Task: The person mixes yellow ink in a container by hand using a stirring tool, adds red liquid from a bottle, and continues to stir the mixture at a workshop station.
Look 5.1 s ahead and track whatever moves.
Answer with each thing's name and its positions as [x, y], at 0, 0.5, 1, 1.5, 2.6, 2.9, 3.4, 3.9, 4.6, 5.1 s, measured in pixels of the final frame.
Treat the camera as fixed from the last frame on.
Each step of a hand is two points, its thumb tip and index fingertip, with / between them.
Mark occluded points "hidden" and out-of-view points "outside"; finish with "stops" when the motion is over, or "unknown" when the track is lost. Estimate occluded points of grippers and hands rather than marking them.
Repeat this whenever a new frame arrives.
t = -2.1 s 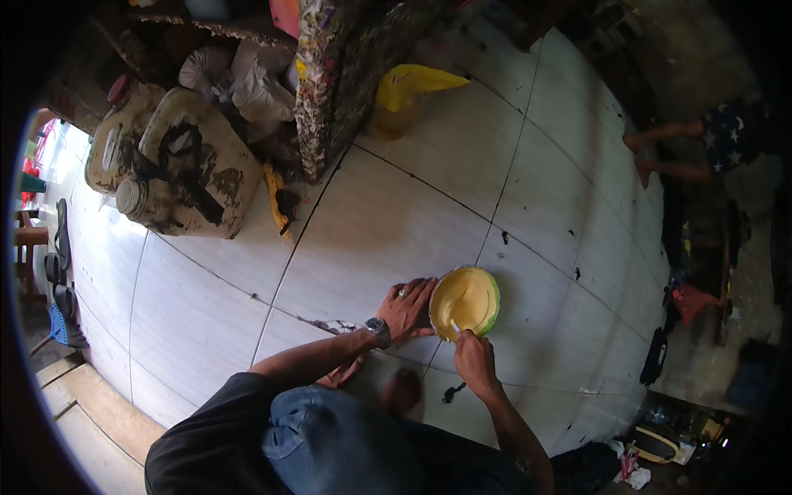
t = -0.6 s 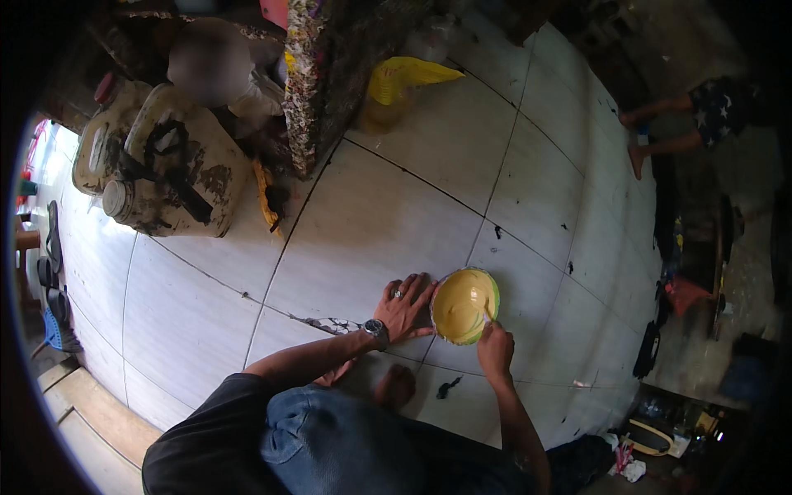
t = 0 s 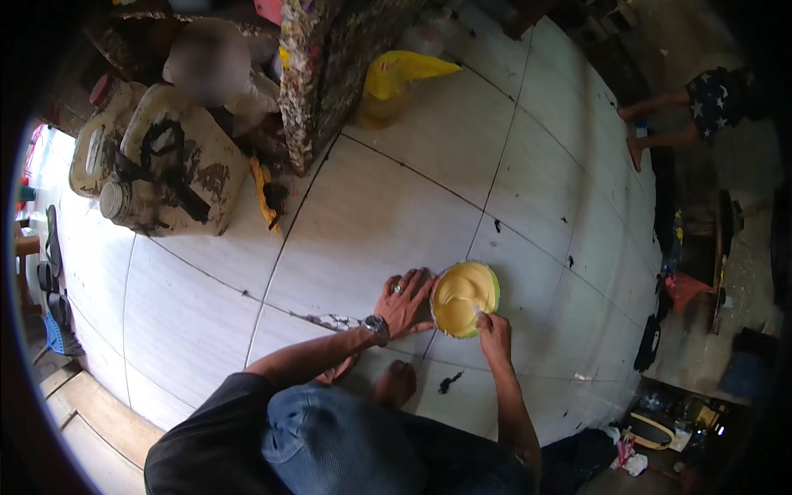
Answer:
metal stirring spoon: [478, 311] [476, 317] [464, 337] [475, 326] hidden hidden hidden hidden hidden hidden
left hand: [435, 326]/[433, 278] [434, 324]/[431, 274] [435, 324]/[435, 280] [417, 296]/[430, 274] unknown
right hand: [472, 324]/[475, 333] [477, 327]/[477, 330] [467, 337]/[468, 345] [504, 316]/[494, 326] unknown

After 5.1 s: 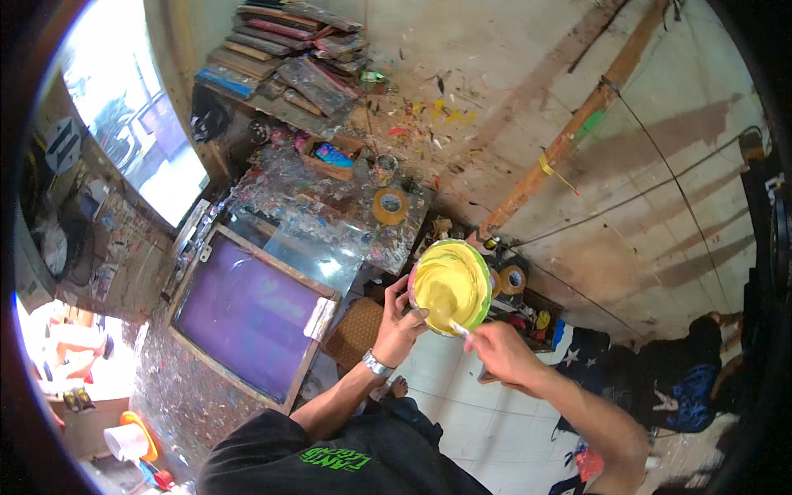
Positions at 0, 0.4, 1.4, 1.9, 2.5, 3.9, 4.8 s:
round yellow ink container: [450, 287] [443, 294] [256, 444] [238, 442] stops
metal stirring spoon: [455, 325] [466, 332] [273, 428] [243, 429] stops
left hand: [424, 313]/[409, 277] [418, 322]/[401, 281] [269, 457]/[258, 451] [283, 471]/[279, 468] outside outside outside
right hand: [476, 333]/[478, 341] [480, 356]/[475, 351] [377, 408]/[392, 406] [330, 461]/[324, 456] [334, 486]/[345, 480] outside outside

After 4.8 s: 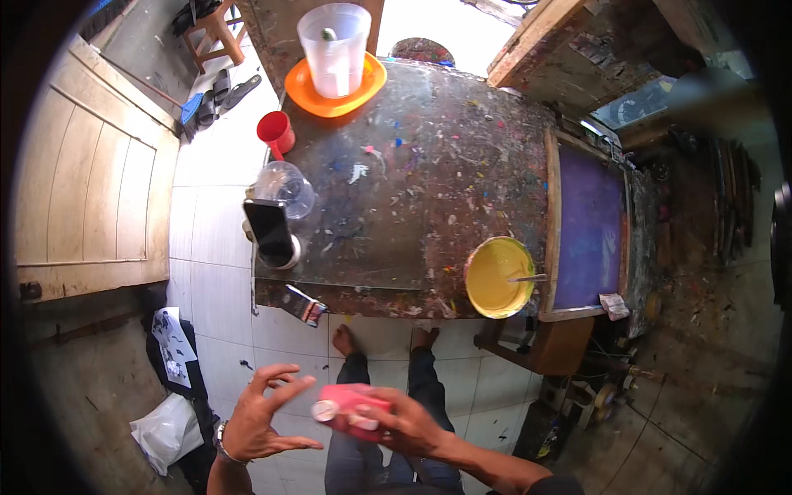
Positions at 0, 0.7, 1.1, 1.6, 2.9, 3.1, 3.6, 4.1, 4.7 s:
red pigment bottle: [354, 411] [511, 347] [524, 334] [531, 331] [535, 330] [534, 330] [535, 327] [538, 326] [532, 320]
small white bottle cap: [324, 410] [503, 326] [495, 310] [496, 308] [495, 307] [495, 308] [495, 307] [494, 306] [486, 306]
left hand: [324, 437]/[311, 381] [505, 328]/[493, 326] [497, 320]/[491, 304] [493, 318]/[496, 302] [492, 319]/[494, 301] [491, 319]/[493, 301] [492, 317]/[492, 301] [491, 318]/[491, 298] [483, 319]/[484, 299]
right hand: [363, 432]/[355, 407] [525, 356]/[532, 330] [533, 351]/[541, 313] [535, 350]/[539, 310] [539, 346]/[542, 310] [540, 346]/[542, 309] [540, 344]/[542, 308] [541, 343]/[551, 307] [534, 337]/[539, 302]

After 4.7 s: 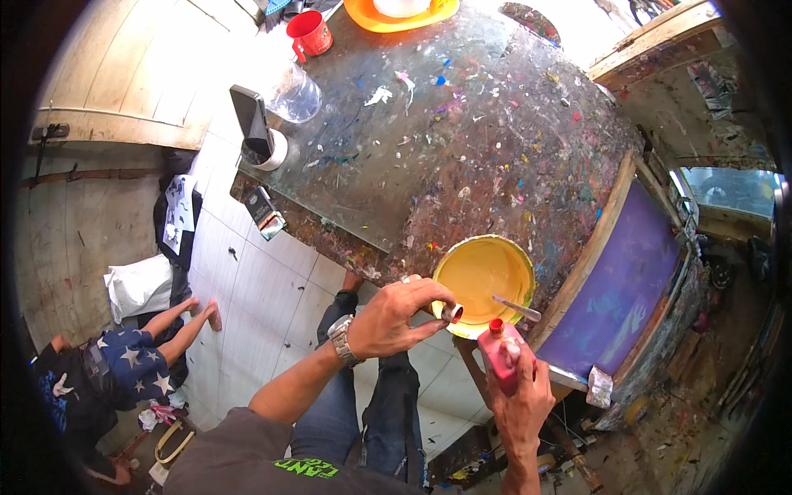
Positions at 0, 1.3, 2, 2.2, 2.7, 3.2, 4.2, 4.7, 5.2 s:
red pigment bottle: [506, 355] [506, 376] [373, 405] [317, 378] [216, 284] [263, 161] hidden hidden hidden
small white bottle cap: [452, 312] [488, 341] [319, 369] [284, 370] [208, 296] [262, 174] hidden hidden hidden
brown plastic stool: [558, 392] [558, 392] [558, 392] [558, 392] [558, 392] [558, 392] [558, 392] [558, 392] [534, 394]
left hand: [441, 325]/[453, 302] [469, 352]/[488, 332] [339, 397]/[335, 389] [286, 377]/[276, 368] [194, 296]/[195, 246] [252, 175]/[260, 150] [276, 166]/[284, 152] [235, 257]/[229, 248] [349, 347]/[350, 333]
right hand: [494, 377]/[520, 342] [486, 394]/[525, 377] [384, 408]/[368, 393] [327, 387]/[310, 372] [222, 308]/[212, 277] [220, 277]/[229, 239] [206, 286]/[218, 268] [371, 377]/[375, 380] [526, 397]/[524, 397]

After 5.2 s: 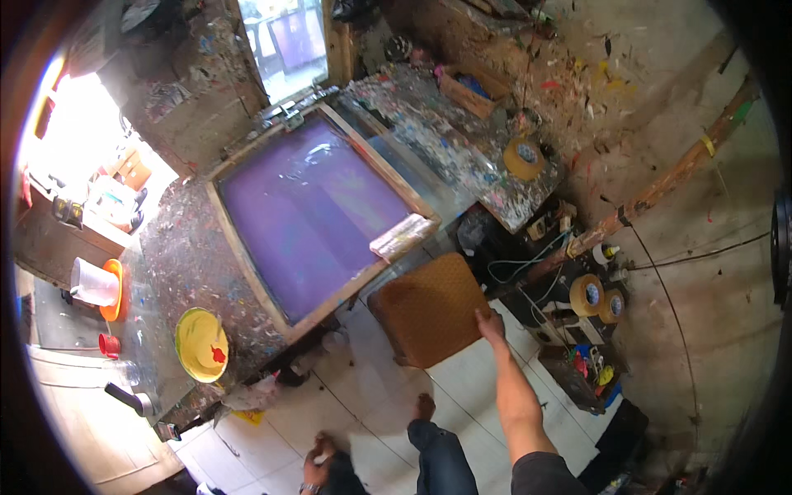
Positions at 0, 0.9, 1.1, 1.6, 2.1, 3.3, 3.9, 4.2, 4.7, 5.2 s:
brown plastic stool: [429, 309] [411, 367] [402, 379] [361, 366] [361, 366] hidden hidden hidden hidden hidden
brown fabric scrap: hidden hidden hidden [441, 283] [267, 411] [253, 388] [225, 366] [229, 369] [192, 311] [209, 343]
left hand: [320, 459]/[311, 450] [371, 369]/[354, 354] [380, 390]/[353, 368] [359, 375]/[345, 373] [264, 417]/[258, 406] [247, 397]/[250, 384] [214, 384]/[221, 371] [207, 374]/[209, 368] [187, 380]/[182, 388] [194, 360]/[187, 374]
right hand: [467, 309]/[478, 307] [450, 265]/[451, 258] [454, 277]/[454, 270] [453, 280]/[444, 274] [243, 316]/[241, 321] [223, 350]/[224, 344] [215, 331]/[206, 323] [217, 357]/[210, 351] [197, 315]/[196, 305] [209, 338]/[203, 334]

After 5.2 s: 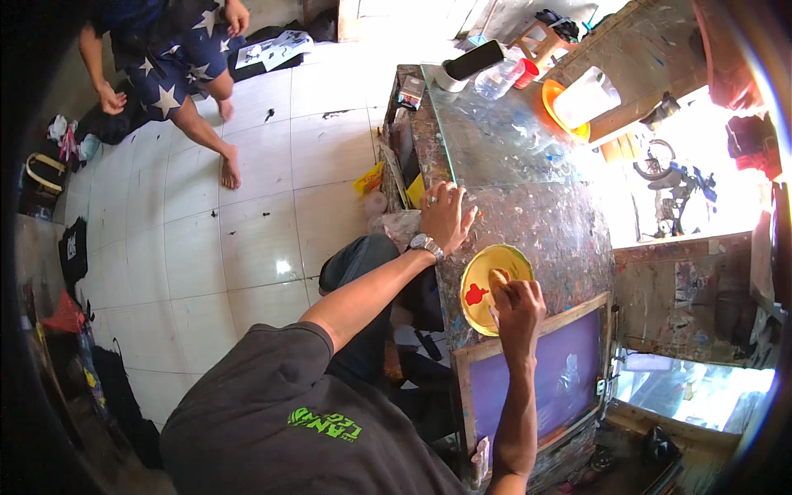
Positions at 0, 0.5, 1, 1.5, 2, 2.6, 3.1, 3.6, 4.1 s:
brown fabric scrap: [499, 283] [508, 281] [480, 287] [475, 288] [474, 289] [495, 293] [523, 310] [507, 299] [500, 287]
left hand: [472, 211]/[462, 190] [471, 210]/[463, 191] [470, 210]/[464, 190] [469, 210]/[464, 191] [469, 211]/[464, 192] [469, 211]/[464, 191] [495, 229]/[500, 233] [497, 282]/[498, 288] [488, 274]/[489, 287]
right hand: [504, 290]/[510, 284] [516, 293]/[517, 288] [483, 306]/[483, 295] [479, 303]/[476, 294] [476, 303]/[476, 297] [510, 297]/[507, 295] [548, 301]/[538, 301] [536, 295]/[539, 290] [505, 301]/[515, 292]

